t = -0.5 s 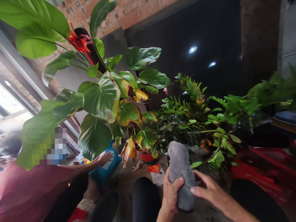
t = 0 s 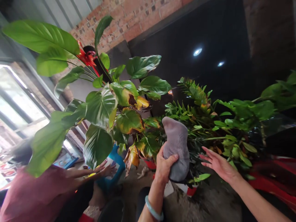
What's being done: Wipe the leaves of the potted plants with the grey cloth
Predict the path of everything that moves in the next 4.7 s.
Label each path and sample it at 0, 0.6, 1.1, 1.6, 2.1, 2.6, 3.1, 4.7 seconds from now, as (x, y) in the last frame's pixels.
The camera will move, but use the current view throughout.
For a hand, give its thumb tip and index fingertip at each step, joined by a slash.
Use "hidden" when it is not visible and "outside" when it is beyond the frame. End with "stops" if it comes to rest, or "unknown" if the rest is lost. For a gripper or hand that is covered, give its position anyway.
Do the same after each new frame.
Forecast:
grey cloth: (177, 149) (192, 151) (192, 154) (161, 147) (146, 153) (154, 152) (158, 150) (180, 137)
left hand: (180, 159)/(173, 146) (193, 165)/(187, 152) (192, 169)/(186, 154) (165, 156)/(161, 149) (151, 159)/(147, 154) (158, 159)/(154, 154) (160, 157)/(156, 153) (181, 147)/(176, 139)
right hand: (207, 151)/(203, 149) (213, 152)/(206, 155) (216, 156)/(209, 159) (215, 158)/(208, 161) stops

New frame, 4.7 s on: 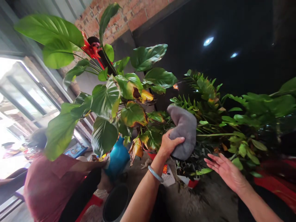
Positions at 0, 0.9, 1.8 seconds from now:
grey cloth: (184, 131) (190, 157) (172, 165)
left hand: (185, 141)/(180, 132) (183, 163)/(180, 146) (171, 170)/(168, 159)

